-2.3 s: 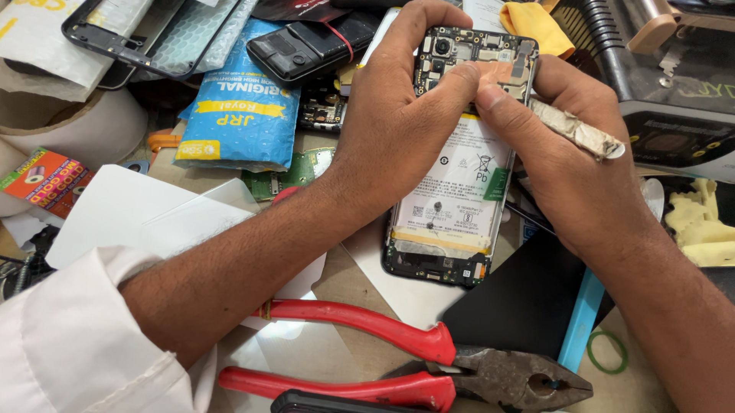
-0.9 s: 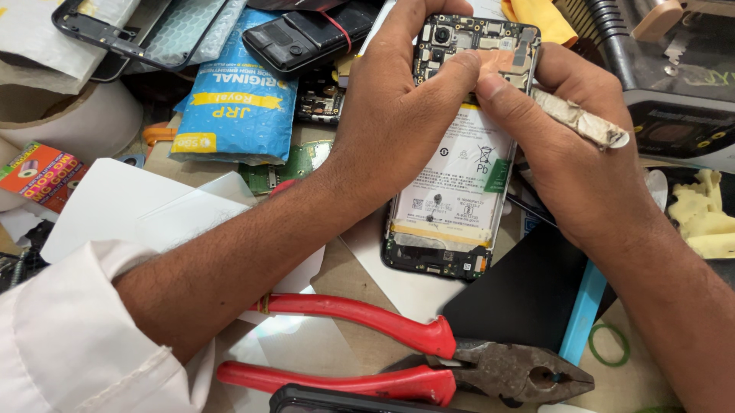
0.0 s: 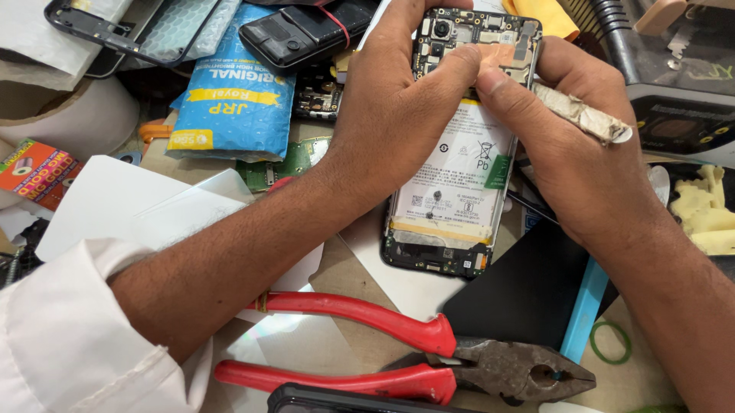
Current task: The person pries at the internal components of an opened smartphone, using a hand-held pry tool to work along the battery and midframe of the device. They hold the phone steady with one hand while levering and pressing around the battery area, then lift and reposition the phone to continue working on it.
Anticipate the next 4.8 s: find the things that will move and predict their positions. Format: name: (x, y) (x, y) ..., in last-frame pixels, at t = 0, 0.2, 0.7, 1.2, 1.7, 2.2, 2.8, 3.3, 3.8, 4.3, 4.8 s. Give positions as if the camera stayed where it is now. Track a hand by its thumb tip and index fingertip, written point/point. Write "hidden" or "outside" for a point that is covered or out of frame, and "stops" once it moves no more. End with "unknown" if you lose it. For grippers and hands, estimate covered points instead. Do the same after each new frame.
opened smartphone with exposed battery: (461, 143) (462, 142) (461, 142) (461, 141) (461, 141) (462, 140) (464, 138) (464, 137) (464, 138) (463, 139) (456, 115)
left hand: (469, 52)/(470, 8) (466, 55)/(468, 10) (467, 56)/(465, 28) (470, 51)/(466, 26) (470, 55)/(465, 39) (466, 55)/(464, 43) (469, 53)/(462, 44) (467, 51)/(455, 58) (467, 52)/(456, 70) (466, 47)/(457, 53) (429, 22)/(421, 28)

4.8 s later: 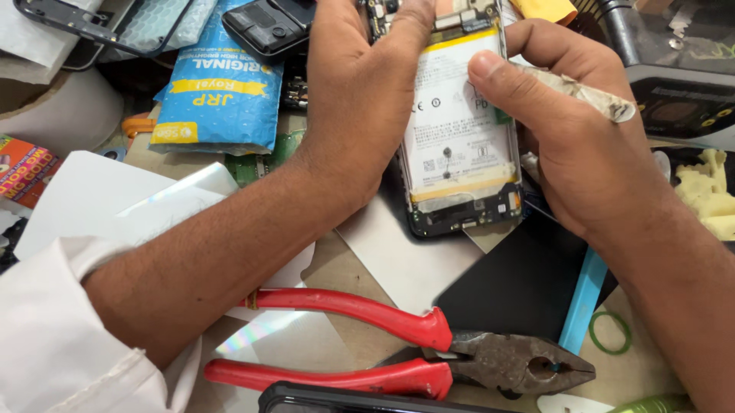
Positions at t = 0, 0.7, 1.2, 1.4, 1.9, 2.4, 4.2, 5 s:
opened smartphone with exposed battery: (450, 103) (434, 128) (427, 129) (432, 129) (443, 132) stops
pry tool with tape-wrapped handle: (574, 92) (553, 102) (537, 101) (548, 103) (562, 107) stops
left hand: (421, 6)/(412, 13) (438, 30)/(435, 15) (421, 34)/(418, 14) (440, 24)/(442, 4) (439, 34)/outside (445, 33)/outside (442, 36)/(443, 10) (446, 32)/(442, 30)
right hand: (484, 64)/(466, 58) (464, 68)/(447, 53) (455, 70)/(442, 68) (460, 73)/(446, 62) (472, 75)/(454, 63) stops

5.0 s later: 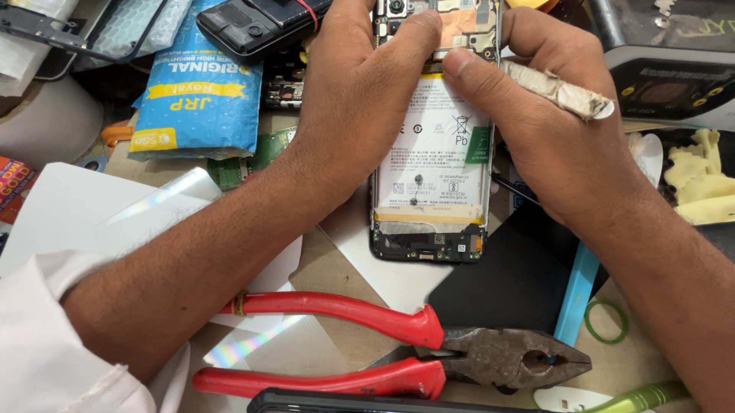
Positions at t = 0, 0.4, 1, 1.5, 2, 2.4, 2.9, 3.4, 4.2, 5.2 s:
left hand: (428, 22)/(425, 21) (427, 24)/(425, 9) (427, 24)/(426, 15) (426, 22)/(423, 28) (427, 24)/(423, 29) (430, 23)/(425, 33) (429, 23)/(423, 48) (426, 24)/(423, 44) (429, 21)/(422, 40) (428, 20)/(430, 51)

